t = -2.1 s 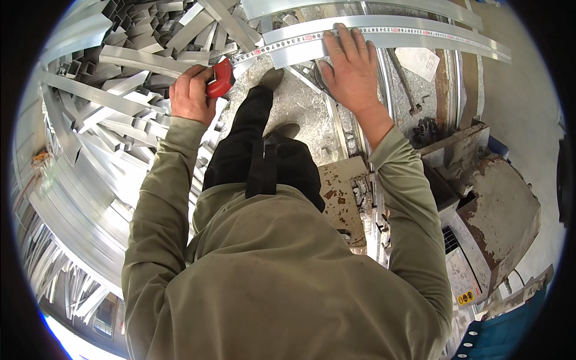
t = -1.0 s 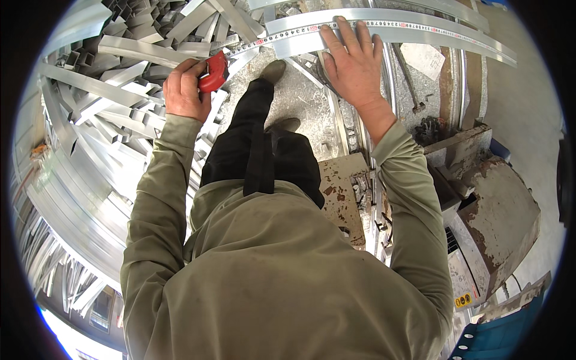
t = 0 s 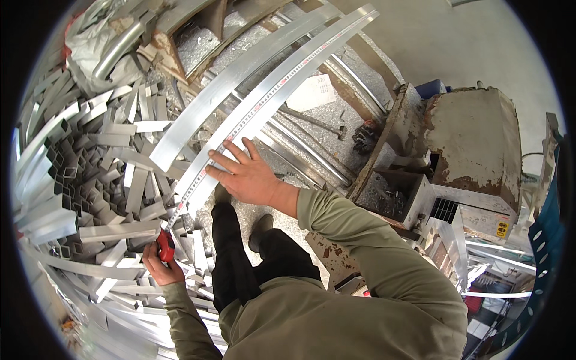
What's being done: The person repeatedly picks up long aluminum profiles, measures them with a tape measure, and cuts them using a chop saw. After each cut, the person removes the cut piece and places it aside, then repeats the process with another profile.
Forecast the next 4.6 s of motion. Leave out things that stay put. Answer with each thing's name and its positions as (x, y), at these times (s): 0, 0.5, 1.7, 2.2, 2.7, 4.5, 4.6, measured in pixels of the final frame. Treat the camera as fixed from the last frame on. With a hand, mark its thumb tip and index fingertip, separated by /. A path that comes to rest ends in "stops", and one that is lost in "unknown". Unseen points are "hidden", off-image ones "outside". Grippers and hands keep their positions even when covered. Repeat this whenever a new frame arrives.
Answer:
red tape measure: (166, 246) (171, 247) (174, 246) (174, 249) (175, 250) (265, 237) (271, 231)
short aluminum profile stack: (265, 101) (257, 114) (257, 110) (256, 110) (254, 109) (302, 74) (302, 74)
left hand: (164, 253)/(154, 242) (170, 257)/(158, 244) (171, 255)/(161, 243) (172, 258)/(162, 247) (173, 259)/(162, 249) (177, 215)/(160, 191) (178, 202)/(165, 180)
right hand: (225, 183)/(210, 171) (231, 183)/(212, 168) (232, 183)/(215, 174) (233, 184)/(216, 175) (235, 185)/(216, 177) (275, 200)/(264, 206) (281, 194)/(271, 201)

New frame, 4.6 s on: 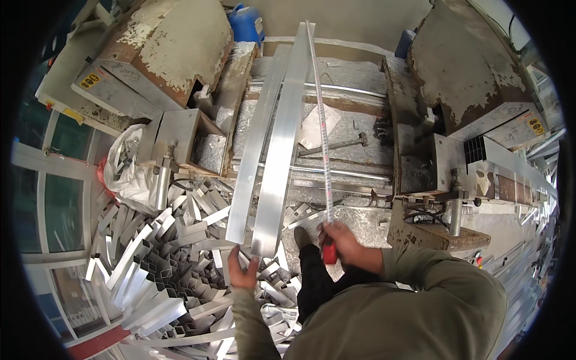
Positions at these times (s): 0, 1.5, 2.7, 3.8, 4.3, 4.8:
red tape measure: (329, 252) (388, 272) (364, 229) (372, 294) (365, 290) (364, 290)
short aluminum profile stack: (287, 130) (331, 132) (324, 106) (338, 155) stops
left hand: (255, 260)/(240, 249) (337, 211)/(334, 212) (340, 179)/(345, 165) (333, 172)/(338, 162) (328, 172)/(335, 160) (327, 173)/(336, 161)
right hand: (324, 222)/(319, 230) (389, 242)/(381, 250) (358, 201)/(353, 210) (375, 275)/(375, 276) (372, 271)/(372, 273) (372, 271)/(372, 273)

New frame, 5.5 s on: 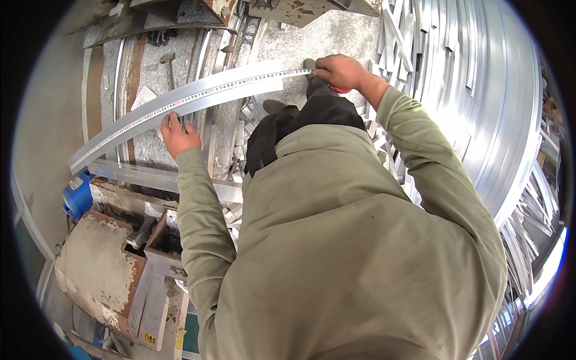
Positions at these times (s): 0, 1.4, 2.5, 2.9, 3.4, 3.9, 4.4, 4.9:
red tape measure: (339, 87) (339, 89) (340, 89) (338, 89) (337, 90) (335, 90) (325, 119) (351, 124)
short aluminum profile stack: (173, 103) (167, 105) (172, 102) (173, 101) (173, 101) (162, 109) (154, 114) (154, 116)
left hand: (187, 122)/(173, 112) (190, 123)/(171, 111) (191, 125)/(173, 110) (191, 126)/(173, 110) (192, 126)/(172, 109) (193, 118)/(175, 109) (88, 181)/(91, 147) (146, 145)/(153, 116)
right hand: (314, 74)/(318, 71) (312, 73)/(319, 72) (314, 73)/(321, 70) (314, 74)/(320, 70) (316, 73)/(321, 71) (313, 78)/(318, 75) (287, 115)/(292, 110) (316, 114)/(317, 106)

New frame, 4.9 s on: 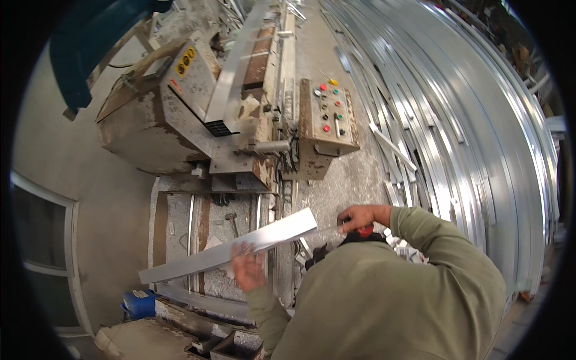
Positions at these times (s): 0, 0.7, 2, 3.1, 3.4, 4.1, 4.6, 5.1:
red tape measure: (364, 230) (319, 124) (321, 119) stops
short aluminum profile stack: (229, 252) (229, 252) (220, 259) (220, 291) (218, 290) (216, 289) (218, 289) (241, 302)
long aluminum profile stack: (239, 58) (239, 58) (239, 58) (239, 58) (239, 58) (235, 65) (232, 84) (209, 152)
left hand: (233, 260)/(235, 246) (278, 267)/(279, 266) (282, 240)/(277, 246) (292, 308)/(287, 313) (287, 318)/(279, 331) (306, 285)/(291, 298) (293, 288)/(275, 294) (320, 312)/(305, 321)
right hand: (339, 232)/(341, 229) (319, 114)/(321, 116) (287, 233)/(293, 239) (258, 152)/(260, 153) (254, 103)/(257, 111) (228, 82)/(231, 95) (224, 112)/(225, 124) (205, 287)/(211, 285)

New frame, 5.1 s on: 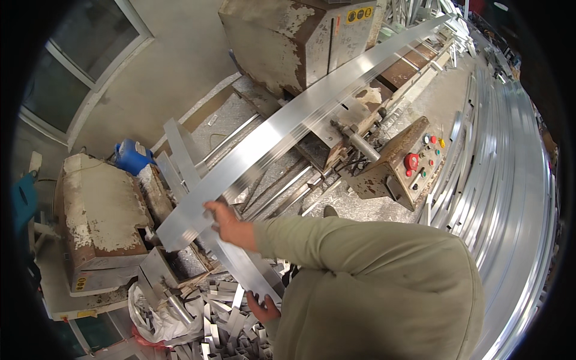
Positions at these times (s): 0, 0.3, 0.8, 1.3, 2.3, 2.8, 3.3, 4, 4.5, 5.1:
long aluminum profile stack: (315, 102) (292, 118) (269, 134) (242, 149) (225, 169) (224, 169) (226, 167) (223, 166) (217, 173) (237, 158)
left hand: (267, 297)/(249, 292) (275, 304)/(258, 300) (252, 239)/(233, 226) (186, 233)/(165, 217) (178, 238)/(158, 224) (178, 239)/(158, 227) (170, 237)/(159, 227) (169, 236)/(158, 224) (169, 235)/(158, 224) (70, 242)/(64, 243)
right hand: (205, 201)/(209, 201) (217, 203)/(219, 203) (302, 110)/(296, 122) (256, 143)/(253, 150) (243, 158)/(240, 168) (241, 161)/(240, 172) (243, 158)/(241, 169) (240, 160)/(236, 174) (202, 210)/(177, 191) (204, 214)/(184, 190)

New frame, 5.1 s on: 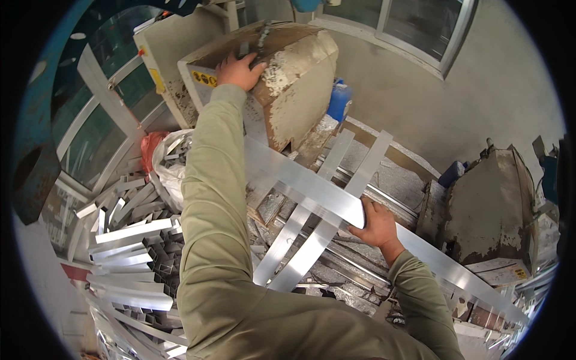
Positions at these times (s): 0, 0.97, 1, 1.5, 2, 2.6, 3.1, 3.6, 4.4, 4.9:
long aluminum profile stack: (405, 238) (395, 234) (396, 235) (403, 241) (441, 266) (431, 263) (430, 258) (429, 257) (424, 253) (434, 255)
small aluminum spacer block: hidden hidden hidden hidden (534, 253) (529, 267) (457, 295) stops
small aluminum spacer block: (243, 51) (247, 169) (248, 169) hidden hidden hidden hidden hidden hidden hidden
left hand: (260, 62)/(251, 50) (249, 170)/(241, 152) (251, 171)/(242, 153) (275, 183)/(258, 162) (342, 228)/(361, 198) (338, 227)/(360, 198) (338, 225)/(359, 197) (337, 224)/(358, 195) stops
right hand: (351, 229)/(366, 199) (353, 228)/(366, 197) (353, 228)/(366, 197) (349, 230)/(360, 203) (394, 222)/(410, 205) (522, 271)/(527, 275) (449, 294)/(463, 295) (463, 303)/(472, 307) outside outside

